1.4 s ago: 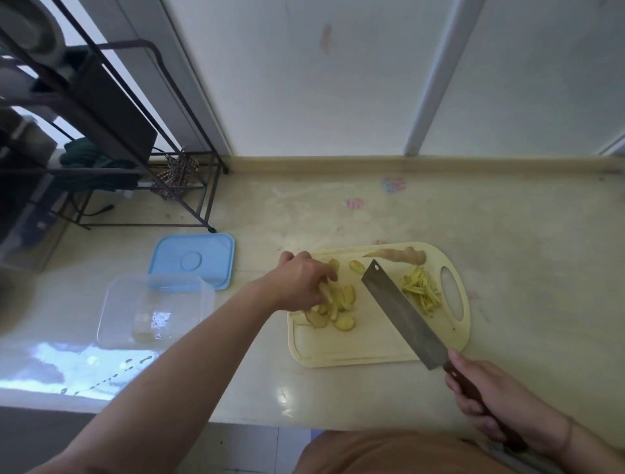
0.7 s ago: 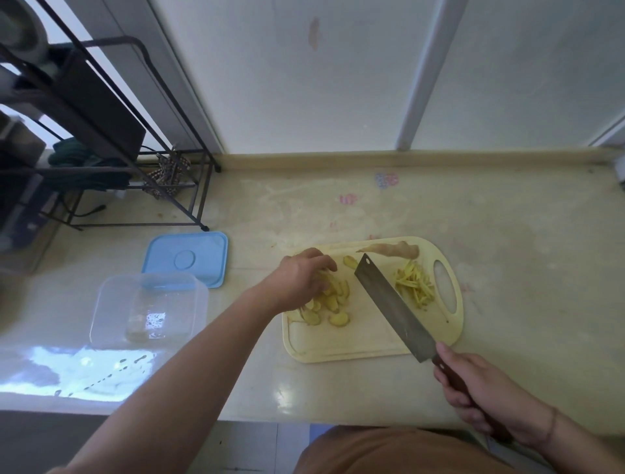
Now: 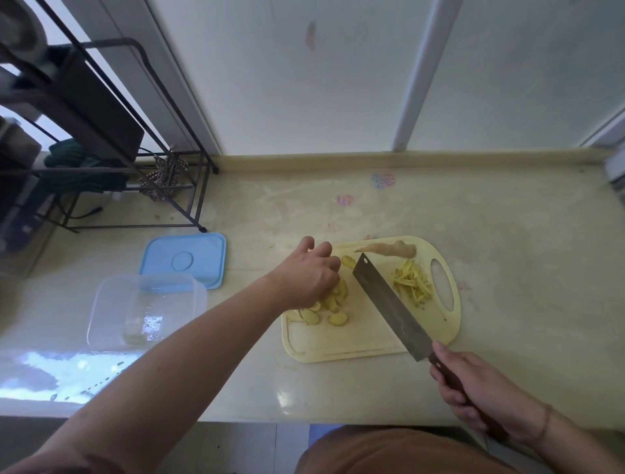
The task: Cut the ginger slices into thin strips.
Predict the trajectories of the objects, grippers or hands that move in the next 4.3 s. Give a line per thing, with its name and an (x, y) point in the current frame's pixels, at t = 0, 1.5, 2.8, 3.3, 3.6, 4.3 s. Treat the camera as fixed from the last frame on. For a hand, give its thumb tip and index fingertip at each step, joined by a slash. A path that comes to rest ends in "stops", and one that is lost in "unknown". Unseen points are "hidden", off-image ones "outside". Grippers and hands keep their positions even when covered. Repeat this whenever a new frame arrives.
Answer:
kitchen knife with wooden handle: (406, 323) (404, 318) (412, 326) (407, 336) (406, 329) (408, 315)
small stack of ginger slices: hidden (309, 263) (369, 313) (371, 315) (376, 307) (376, 299)
left hand: (315, 283)/(321, 287) (308, 261)/(318, 257) (363, 328)/(355, 311) (369, 325)/(363, 318) (377, 314)/(371, 311) (378, 307)/(374, 307)
right hand: (429, 343)/(439, 380) (434, 342)/(436, 377) (434, 357)/(440, 395) (434, 348)/(445, 401) (428, 359)/(445, 398) (445, 336)/(452, 382)

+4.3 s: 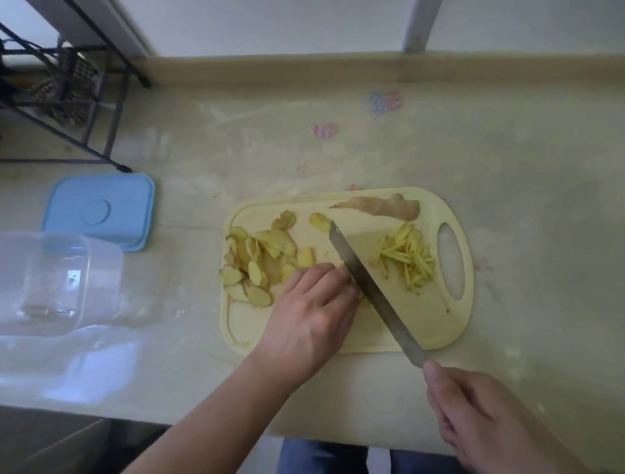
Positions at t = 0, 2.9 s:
small stack of ginger slices: (352, 280) (357, 293)
right hand: (440, 373)/(443, 414) (419, 351)/(417, 412)

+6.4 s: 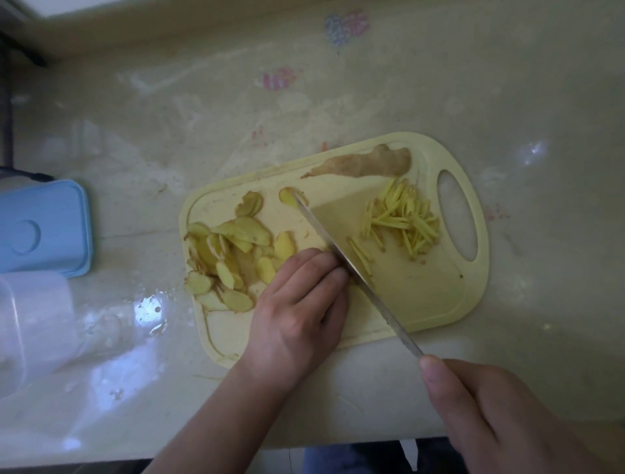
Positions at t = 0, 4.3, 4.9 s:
kitchen knife with wooden handle: hidden (368, 302) (381, 298)
small stack of ginger slices: hidden (355, 264) (342, 268)

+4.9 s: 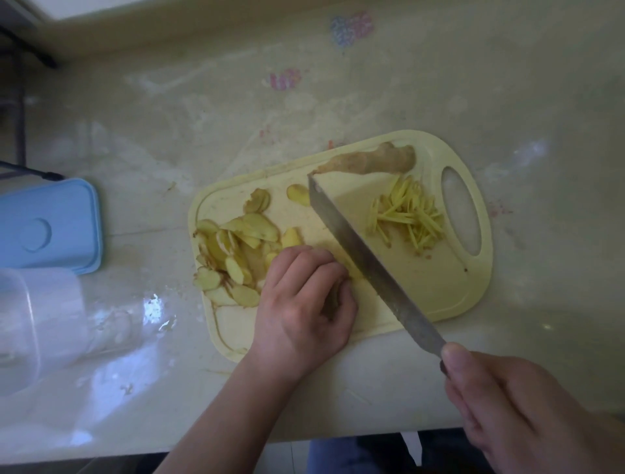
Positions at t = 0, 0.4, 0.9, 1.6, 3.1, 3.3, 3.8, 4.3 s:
kitchen knife with wooden handle: (390, 289) (392, 288) (379, 288) (380, 292) (371, 301) (353, 287) (357, 292) (360, 297)
small stack of ginger slices: (349, 264) (354, 264) (362, 256) (364, 258) stops
left hand: (338, 273)/(336, 272) (351, 277)/(349, 271) (349, 276)/(349, 270) (346, 277)/(347, 272) (337, 279)/(339, 280) (337, 282)/(339, 281) unknown
right hand: (466, 353)/(442, 377) (467, 335)/(455, 339) (468, 359)/(426, 372) (478, 360)/(432, 381) (404, 327)/(423, 386) (409, 382)/(406, 410) unknown

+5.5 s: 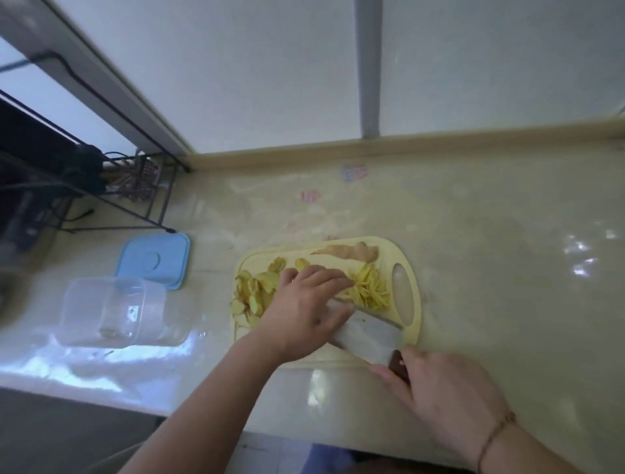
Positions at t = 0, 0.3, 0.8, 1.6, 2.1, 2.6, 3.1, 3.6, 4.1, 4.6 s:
kitchen knife with wooden handle: (362, 324) (376, 322) (336, 313) (353, 318) (358, 319) (366, 320) (368, 322) (363, 323) (369, 320) (372, 321)
small stack of ginger slices: hidden hidden hidden (302, 315) (299, 329) (311, 330) (318, 330) (323, 326) (324, 325) (325, 331)
left hand: (351, 302)/(352, 284) (254, 288)/(265, 269) (261, 277)/(271, 268) (289, 327)/(290, 326) (284, 318)/(286, 323) (298, 326)/(301, 332) (303, 334)/(293, 335) (319, 336)/(312, 317) (325, 336)/(315, 328) (305, 326)/(310, 320)

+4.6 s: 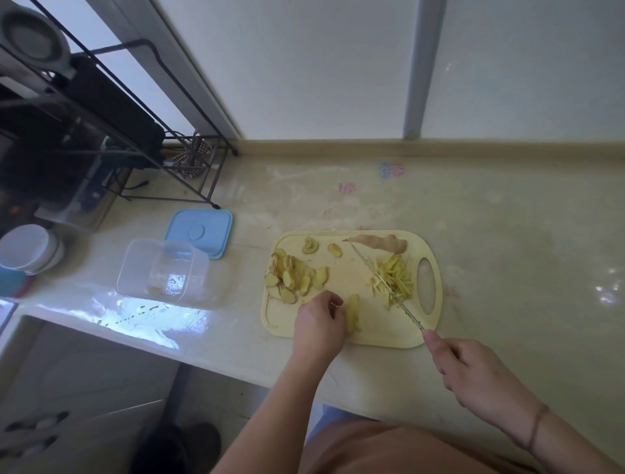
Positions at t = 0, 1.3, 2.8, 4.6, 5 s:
kitchen knife with wooden handle: (400, 303) (409, 304) (386, 320) hidden hidden
left hand: (335, 304)/(340, 300) (319, 275)/(318, 270) (360, 319)/(350, 292) unknown
right hand: (426, 335)/(452, 371) (437, 334)/(458, 373) (405, 345)/(427, 395) unknown

